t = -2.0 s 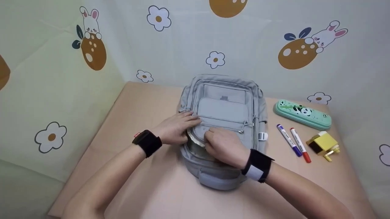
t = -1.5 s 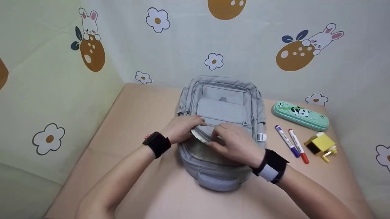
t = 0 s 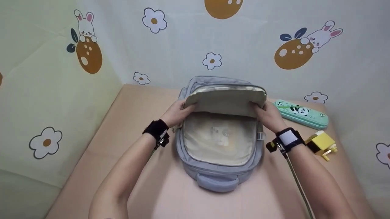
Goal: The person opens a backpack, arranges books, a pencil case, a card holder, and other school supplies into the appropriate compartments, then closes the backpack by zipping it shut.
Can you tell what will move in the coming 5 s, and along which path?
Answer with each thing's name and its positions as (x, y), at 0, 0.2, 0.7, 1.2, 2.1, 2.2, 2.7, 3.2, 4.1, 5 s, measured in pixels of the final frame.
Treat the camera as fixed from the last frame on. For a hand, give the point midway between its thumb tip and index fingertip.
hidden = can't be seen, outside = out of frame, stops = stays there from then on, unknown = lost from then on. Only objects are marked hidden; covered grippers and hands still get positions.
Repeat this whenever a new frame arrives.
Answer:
yellow crank pencil sharpener: (321, 143) (321, 143) (321, 143) (317, 142) (317, 140) (317, 140) (318, 140) (284, 126) (201, 125) (203, 122)
right hand: (249, 103) (247, 102) (258, 114) (312, 135) (314, 142) (315, 142) (316, 141) (280, 126) (197, 126) (203, 123)

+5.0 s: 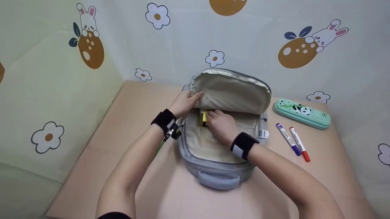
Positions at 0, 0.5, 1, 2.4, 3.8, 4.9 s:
green panda pencil case: (302, 113) (302, 113) (302, 113) hidden (289, 102) (214, 137)
right hand: (205, 121) (208, 125) (275, 121) unknown

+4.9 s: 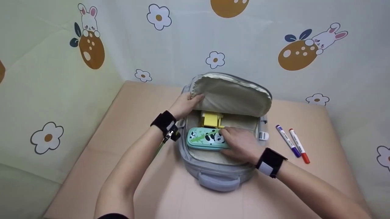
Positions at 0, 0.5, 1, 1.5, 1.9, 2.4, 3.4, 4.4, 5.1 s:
green panda pencil case: (214, 139) (218, 131) (222, 124) (223, 125) (223, 125) (223, 125) hidden hidden hidden
left hand: (200, 100) (200, 100) (198, 102) (200, 101) (202, 102) (199, 110) (195, 149) (192, 158) (197, 142)
right hand: (218, 144) (220, 136) (222, 128) (254, 117) (264, 107) (261, 120) (249, 155) (241, 167) (226, 153)

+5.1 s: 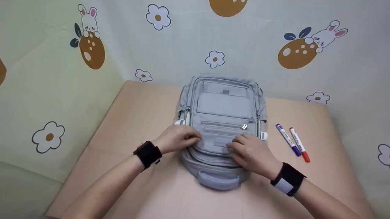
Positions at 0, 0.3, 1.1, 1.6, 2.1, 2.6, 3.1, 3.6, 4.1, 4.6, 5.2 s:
left hand: (197, 141) (189, 116) (184, 110) (183, 110) (184, 121) (184, 124) (183, 124) (182, 126) (181, 134) (181, 141) (181, 141)
right hand: (226, 152) (210, 141) (193, 132) (193, 132) (194, 133) (192, 137) (194, 165) (200, 173) (200, 172) (200, 172) (219, 171)

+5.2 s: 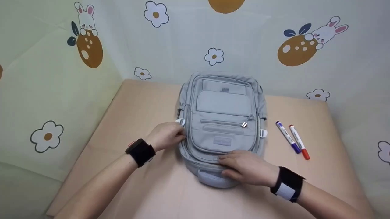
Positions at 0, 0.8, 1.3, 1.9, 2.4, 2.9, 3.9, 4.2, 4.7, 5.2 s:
left hand: (180, 140) (179, 144) (186, 155) (183, 157) (184, 156) (192, 159) (206, 163) (206, 163) (207, 165) (221, 165)
right hand: (218, 169) (226, 173) (226, 173) (239, 168) (244, 168) (246, 167) (250, 164) (256, 154) stops

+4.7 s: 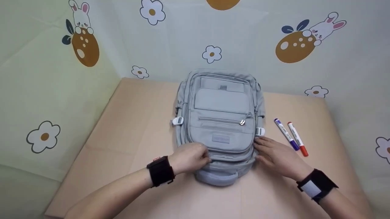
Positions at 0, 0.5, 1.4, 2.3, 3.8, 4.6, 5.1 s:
left hand: (206, 163) (219, 163) (218, 167) (189, 153) (194, 151) (193, 153) (199, 155)
right hand: (252, 152) (256, 151) (250, 153) (247, 156) (230, 162) (251, 159) (250, 161)

